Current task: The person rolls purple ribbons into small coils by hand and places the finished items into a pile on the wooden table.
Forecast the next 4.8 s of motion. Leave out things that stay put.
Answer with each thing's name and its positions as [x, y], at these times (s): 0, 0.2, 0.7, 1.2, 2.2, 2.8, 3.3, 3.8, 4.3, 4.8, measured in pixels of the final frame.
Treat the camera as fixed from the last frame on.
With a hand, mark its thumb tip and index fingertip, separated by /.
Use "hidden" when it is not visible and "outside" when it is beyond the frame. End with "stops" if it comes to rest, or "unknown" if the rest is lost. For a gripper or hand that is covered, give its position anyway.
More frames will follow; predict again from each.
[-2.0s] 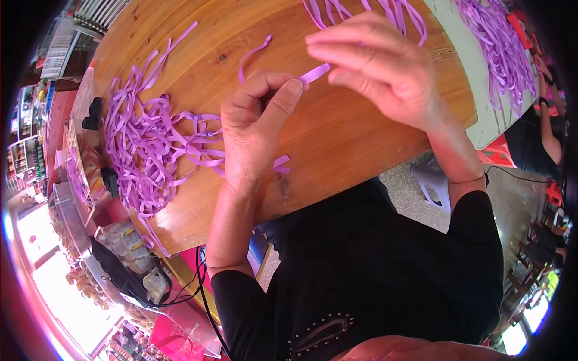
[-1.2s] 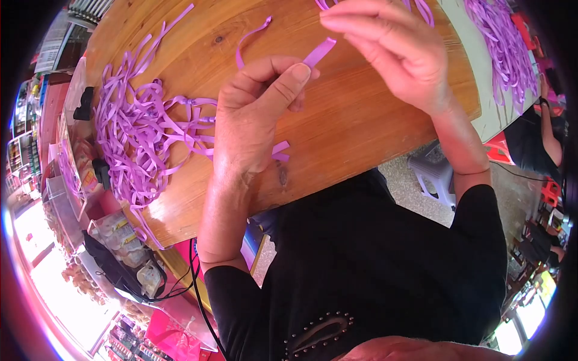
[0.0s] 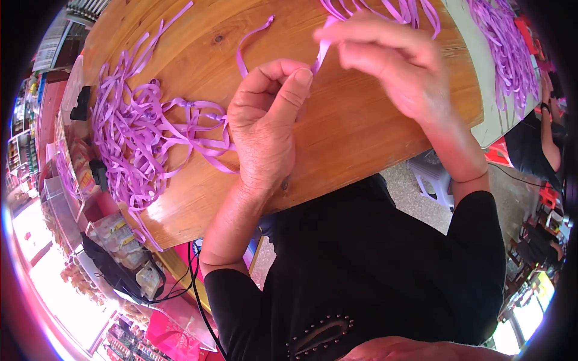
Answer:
purple ribbon with clasp: [317, 65] [319, 80] [310, 77] [329, 79] [315, 72] [252, 74] [313, 71] [317, 78] [312, 73] [309, 72]
left hand: [302, 73]/[299, 66] [300, 78]/[300, 71] [293, 79]/[288, 61] [311, 81]/[306, 67] [315, 84]/[314, 68] [311, 84]/[313, 81] [310, 79]/[310, 73] [310, 86]/[311, 71] [295, 78]/[305, 68] [300, 83]/[309, 69]
right hand: [356, 56]/[328, 30] [354, 54]/[327, 24] [343, 84]/[332, 71] [351, 85]/[330, 82] [333, 85]/[319, 63] [336, 62]/[321, 64] [346, 80]/[345, 53] [331, 76]/[329, 76] [336, 72]/[334, 66] [341, 79]/[337, 62]

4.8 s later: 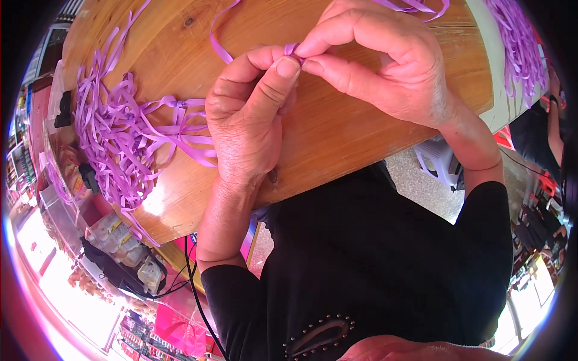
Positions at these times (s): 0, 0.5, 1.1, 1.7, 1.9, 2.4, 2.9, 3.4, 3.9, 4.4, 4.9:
purple ribbon with clasp: [292, 51] [306, 57] [313, 63] [300, 58] [296, 64] [307, 66] [264, 33] [246, 57] [242, 126] [213, 106] [204, 93]
left hand: [282, 64]/[294, 47] [297, 69]/[292, 49] [302, 77]/[300, 63] [280, 70]/[276, 66] [280, 71]/[276, 64] [296, 72]/[290, 71] [245, 68]/[235, 52] [229, 90]/[227, 69] [241, 133]/[240, 122] [109, 208]/[104, 205] [100, 232]/[97, 225]
right hand: [332, 58]/[325, 37] [345, 68]/[343, 61] [329, 77]/[312, 61] [336, 63]/[333, 45] [344, 78]/[317, 25] [345, 73]/[334, 54] outside outside [300, 115]/[273, 95] [509, 38]/[511, 26] unknown

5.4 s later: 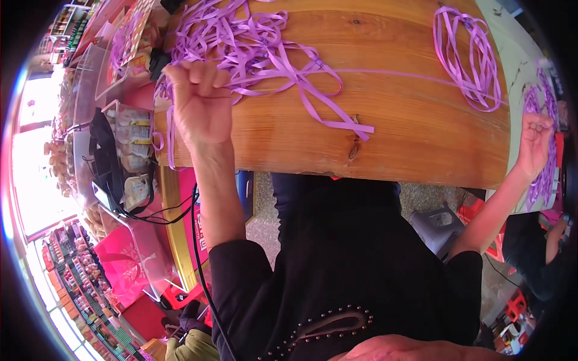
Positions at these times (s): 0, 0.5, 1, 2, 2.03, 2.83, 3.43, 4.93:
purple ribbon with clasp: [379, 72] [398, 117] [387, 114] [398, 116] [398, 116] [396, 112] stops
left hand: [160, 74]/[181, 70] [295, 63]/[308, 57] [347, 84]/[350, 75] [394, 87]/[390, 68] [392, 89]/[390, 69] [390, 106]/[394, 84] [375, 77]/[371, 67] [370, 87]/[375, 84]
right hand: [549, 127]/[549, 113] [503, 84]/[507, 66] [401, 78]/[389, 59] [411, 120]/[421, 103] [411, 118]/[421, 97] [404, 93]/[389, 62] [395, 81]/[383, 71] [403, 84]/[397, 62]

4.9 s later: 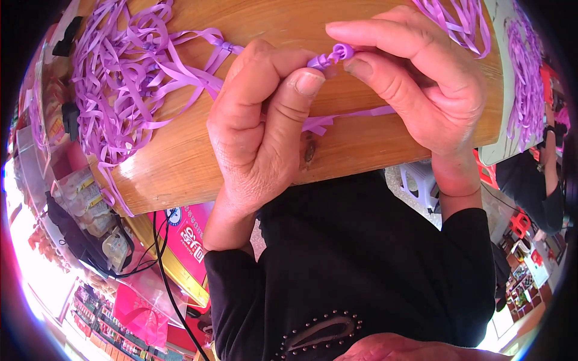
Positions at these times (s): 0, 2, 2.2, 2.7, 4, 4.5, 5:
purple ribbon with clasp: [354, 114] [356, 112] [357, 109] [344, 126] [359, 131] [358, 132] [382, 139]
left hand: [306, 74]/[314, 63] [331, 97]/[331, 78] [335, 103]/[336, 85] [332, 93]/[336, 88] [327, 80]/[325, 77] [320, 96]/[323, 91] [369, 144]/[364, 127]
right hand: [365, 56]/[348, 22] [362, 87]/[349, 63] [362, 90]/[352, 68] [361, 86]/[348, 70] [345, 91]/[344, 57] [343, 106]/[356, 89] [386, 154]/[396, 147]

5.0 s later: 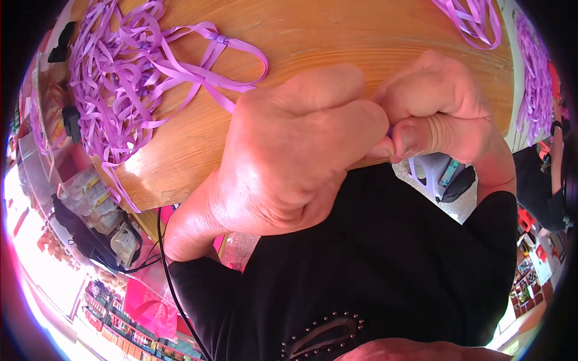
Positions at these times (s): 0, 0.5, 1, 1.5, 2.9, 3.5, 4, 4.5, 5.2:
purple ribbon with clasp: [390, 132] [394, 132] [450, 116] [461, 14] hidden hidden hidden hidden hidden
purple ribbon with clasp: hidden hidden hidden hidden [275, 26] [421, 75] [357, 1] outside [437, 42]
left hand: [377, 136]/[372, 118] [341, 47]/[355, 38] [261, 16]/[266, 8] [141, 4]/outside outside [135, 2]/[117, 3] outside [166, 39]/[165, 32] [430, 49]/[418, 32]
right hand: [394, 149]/[405, 140] [406, 27]/[392, 66] unknown

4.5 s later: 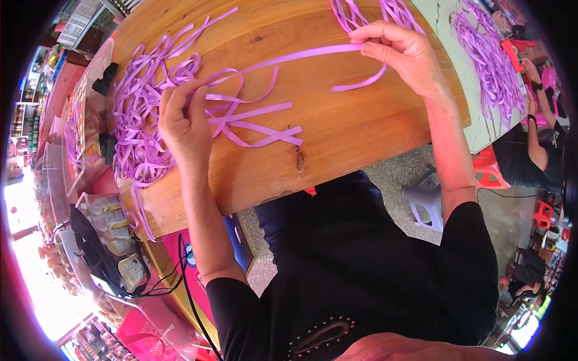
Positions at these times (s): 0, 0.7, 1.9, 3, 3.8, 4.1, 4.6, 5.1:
purple ribbon with clasp: [284, 59] [348, 62] [326, 96] [368, 103] [360, 96] [341, 90] [352, 108] [347, 129]
left hand: [201, 89]/[201, 84] [344, 68]/[342, 63] [303, 98]/[305, 89] [347, 107]/[347, 99] [344, 103]/[343, 90] [341, 106]/[338, 97] [350, 117]/[348, 111] [347, 125]/[342, 123]
right hand: [365, 46]/[355, 36] [359, 58]/[354, 49] [362, 103]/[354, 92] [396, 107]/[408, 105] [378, 109]/[361, 97] [352, 108]/[345, 91] [360, 122]/[353, 104] [359, 118]/[354, 112]

